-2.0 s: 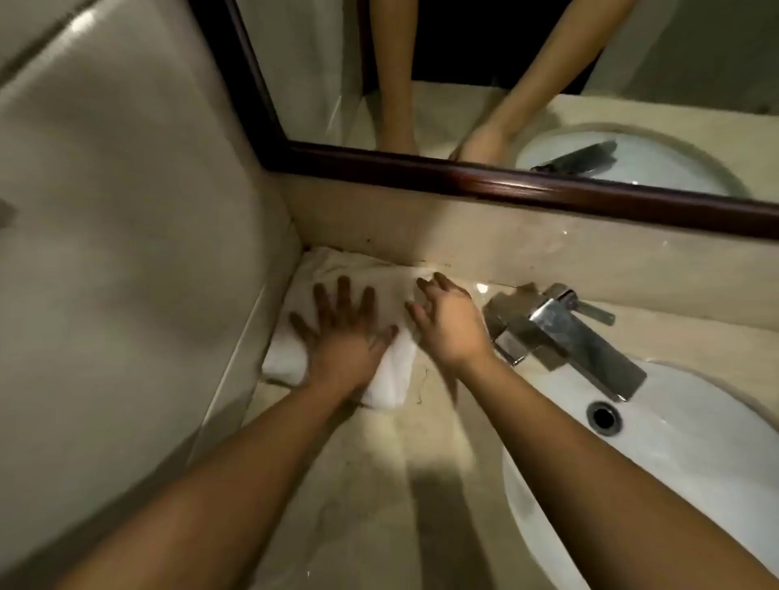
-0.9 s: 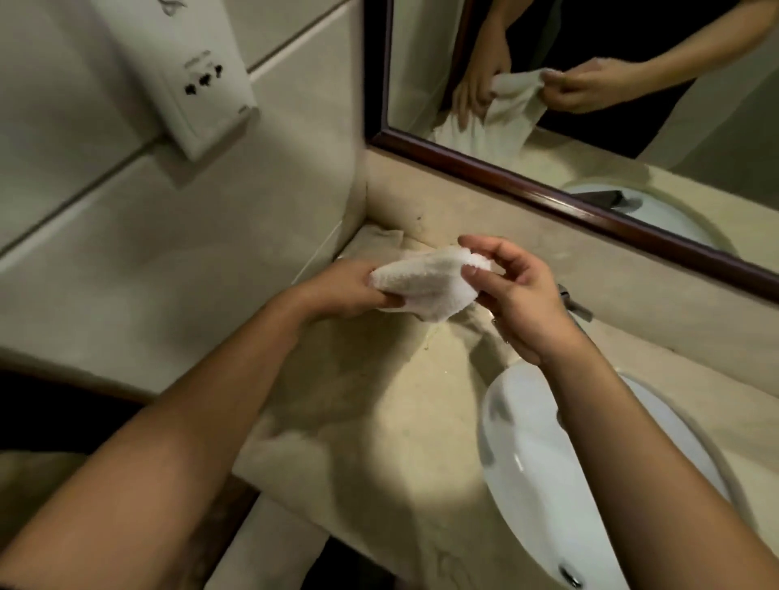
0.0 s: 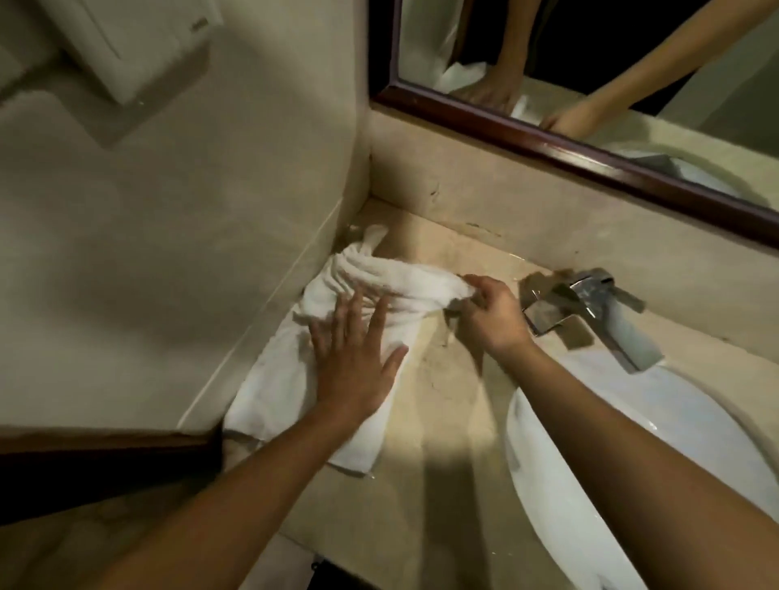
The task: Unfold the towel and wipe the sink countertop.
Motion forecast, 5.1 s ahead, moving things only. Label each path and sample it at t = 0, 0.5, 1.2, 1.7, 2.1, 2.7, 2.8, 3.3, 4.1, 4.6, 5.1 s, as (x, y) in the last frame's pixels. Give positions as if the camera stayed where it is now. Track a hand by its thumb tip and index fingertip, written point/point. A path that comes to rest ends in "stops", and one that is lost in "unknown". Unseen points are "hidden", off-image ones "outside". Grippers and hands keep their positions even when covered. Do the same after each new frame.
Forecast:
white towel: (341, 347) (347, 323) (345, 305) (380, 313) (394, 328) (414, 281) (410, 288) (363, 355) (347, 385) (376, 444) (435, 467)
left hand: (402, 350)/(380, 301) (378, 364)/(356, 310) (368, 325)/(338, 281) (395, 353)/(384, 307) (406, 376)/(396, 322) (409, 309)/(412, 268) (404, 321)/(405, 279) (351, 405)/(347, 351) (335, 433)/(322, 379) (415, 494)/(370, 455) (492, 520)/(435, 492)
right hand: (454, 307)/(454, 287) (437, 246)/(437, 237) (354, 247)/(362, 211) (423, 274)/(452, 244) (434, 293)/(472, 262) (461, 264)/(489, 250) (456, 269)/(485, 253) (399, 330)/(430, 298) (376, 328)/(411, 295) (390, 368)/(409, 318) (422, 398)/(423, 341)

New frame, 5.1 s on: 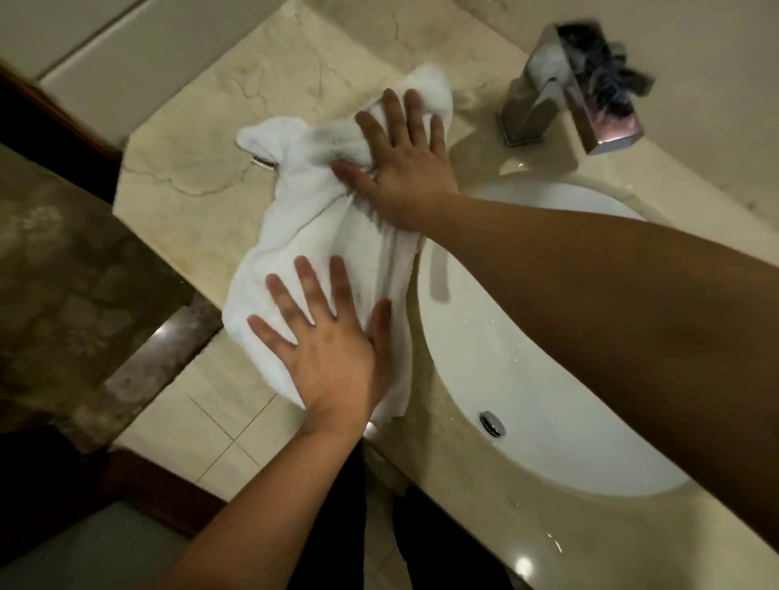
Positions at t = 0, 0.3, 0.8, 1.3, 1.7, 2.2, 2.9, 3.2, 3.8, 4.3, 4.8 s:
white towel: (338, 243) (321, 225) (346, 274) (366, 293) (368, 290) (340, 285) (475, 484) (501, 500) outside outside outside
left hand: (379, 304)/(329, 264) (342, 286)/(297, 237) (392, 342)/(331, 318) (332, 311)/(326, 276) (396, 247)/(401, 194) (372, 254)/(389, 204) (477, 414)/(464, 376) (467, 489)/(450, 437) (565, 552)/(546, 470) outside/(667, 549) outside/(747, 588)
right hand: (341, 163)/(366, 112) (327, 148)/(361, 104) (342, 201)/(359, 156) (381, 288)/(427, 241) (341, 353)/(395, 318) (307, 370)/(344, 322) (515, 530)/(526, 481) (567, 562)/(566, 506) outside outside outside

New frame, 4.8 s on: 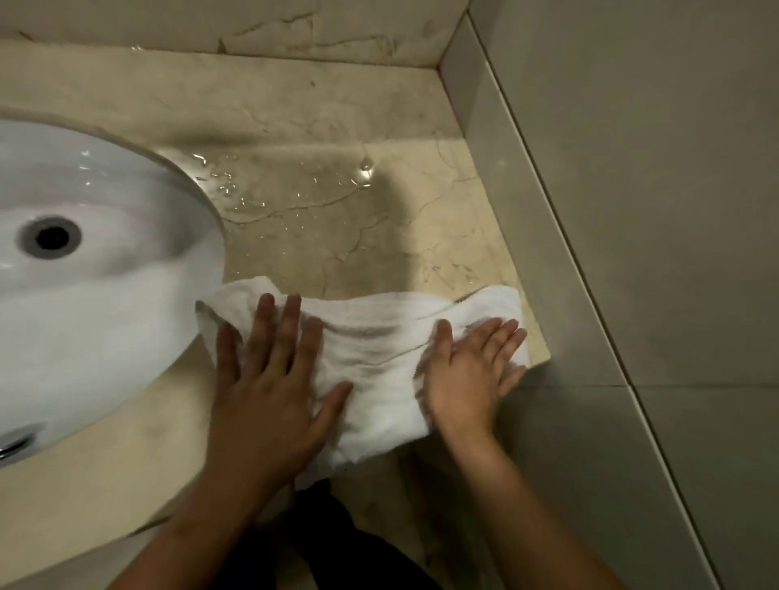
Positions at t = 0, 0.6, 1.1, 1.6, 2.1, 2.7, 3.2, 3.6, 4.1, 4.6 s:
white towel: (365, 365) (402, 328) (360, 259) (270, 263) (385, 281) (404, 277) (392, 228) (382, 192) (370, 172) (322, 176)
left hand: (340, 383)/(306, 320) (385, 335)/(334, 282) (364, 293)/(306, 257) (313, 322)/(252, 309) (374, 333)/(335, 289) (386, 301)/(365, 250) (378, 228)/(356, 176) (376, 196)/(337, 161) (366, 192)/(312, 162) (335, 209)/(264, 193)
right hand: (448, 324)/(499, 319) (448, 267)/(492, 253) (347, 165)/(363, 131) (191, 199)/(200, 184) (412, 212)/(428, 184) (431, 221)/(470, 210) (425, 163)/(462, 160) (390, 108)/(416, 92) (346, 91)/(358, 60) (269, 95)/(269, 58)

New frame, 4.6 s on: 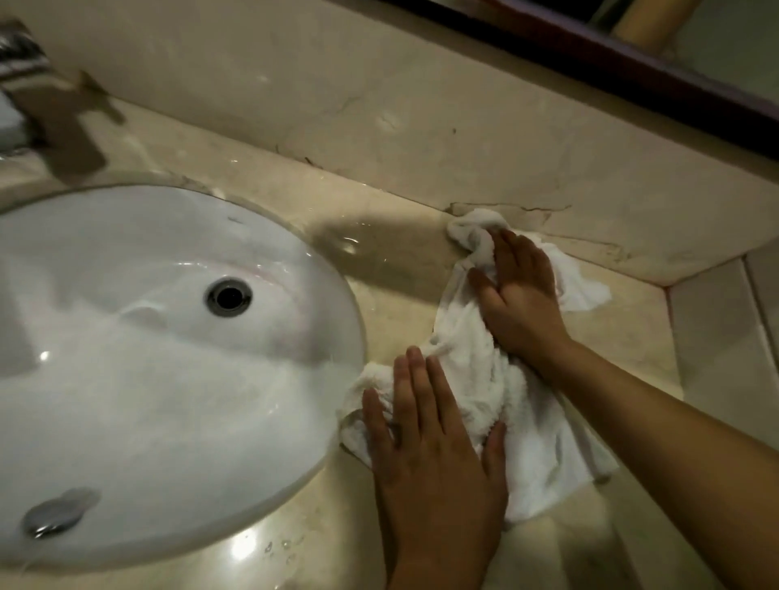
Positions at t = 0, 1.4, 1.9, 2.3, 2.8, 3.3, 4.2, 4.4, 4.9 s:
white towel: (493, 371) (455, 351) (453, 339) (469, 291) (375, 243) (375, 218) (266, 161) (242, 157) (190, 131)
left hand: (493, 422)/(423, 362) (508, 453)/(442, 396) (474, 279)/(488, 250) (431, 248)/(454, 220) (305, 230)/(316, 180) (283, 192)/(312, 171) (203, 146)/(207, 121) (176, 143)/(176, 139) (120, 117)/(112, 59)
right hand: (477, 269)/(491, 233) (421, 242)/(434, 214) (413, 382)/(458, 319) (461, 320)/(455, 278) (377, 261)/(361, 218) (373, 254)/(381, 206) (273, 152)/(280, 124) (253, 147)/(256, 132) (202, 151)/(201, 88)

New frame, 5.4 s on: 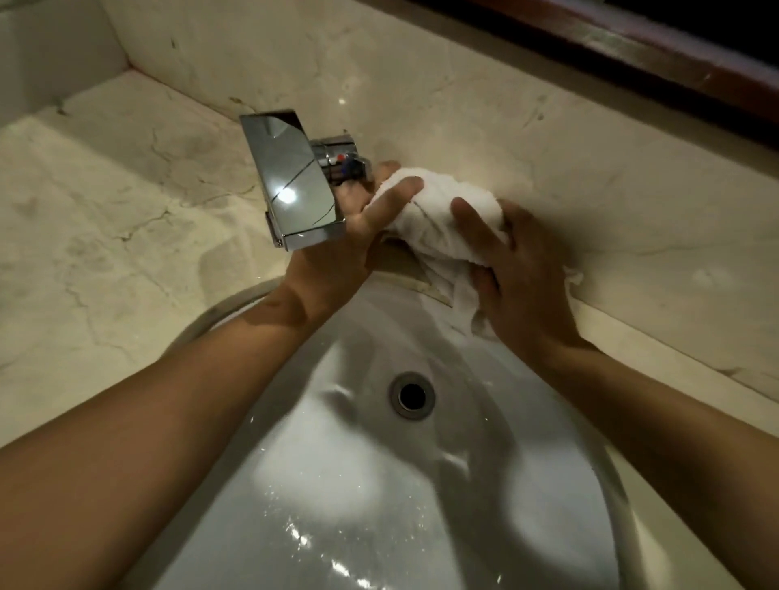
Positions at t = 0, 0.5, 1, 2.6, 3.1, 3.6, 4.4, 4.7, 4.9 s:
white towel: (450, 234) (434, 250) (711, 342) outside outside outside outside outside outside
left hand: (396, 227)/(405, 181) (381, 250)/(395, 202) (626, 330)/(683, 287) outside unknown
right hand: (474, 252)/(469, 198) (454, 262)/(432, 220) outside/(769, 330) outside outside outside outside (682, 502)/(657, 456) (675, 536)/(646, 474)

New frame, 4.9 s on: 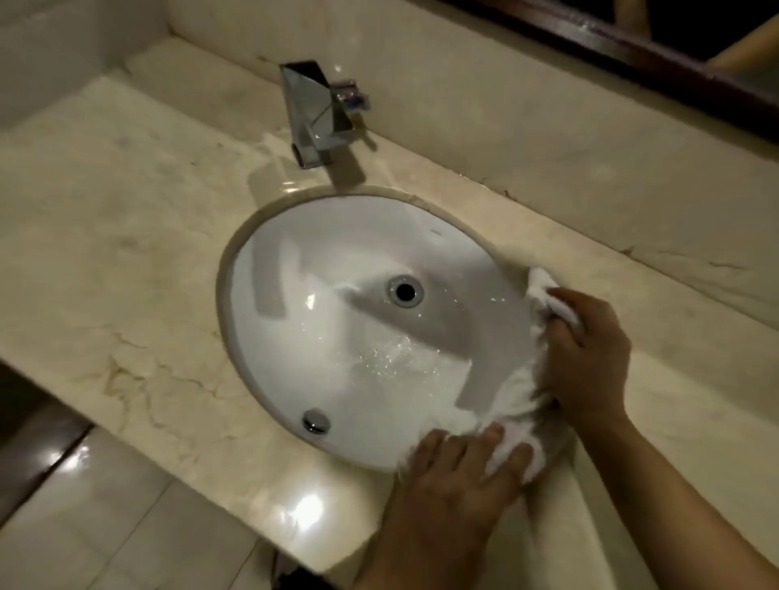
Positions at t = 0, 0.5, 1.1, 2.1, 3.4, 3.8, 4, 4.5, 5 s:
white towel: (523, 389) (96, 263) (88, 256) (76, 136) (184, 253) (94, 232) (124, 266) (176, 299) (190, 292)
left hand: (508, 493)/(534, 456) (54, 192)/(83, 177) (123, 189)/(81, 146) (140, 83)/(151, 61) (259, 176)/(277, 171) (135, 159)/(153, 151) (159, 203)/(163, 190) (209, 236)/(203, 205) (143, 371)/(230, 290)
right hand: (558, 321)/(548, 294) (144, 276)/(164, 251) (39, 321)/(113, 287) outside unknown

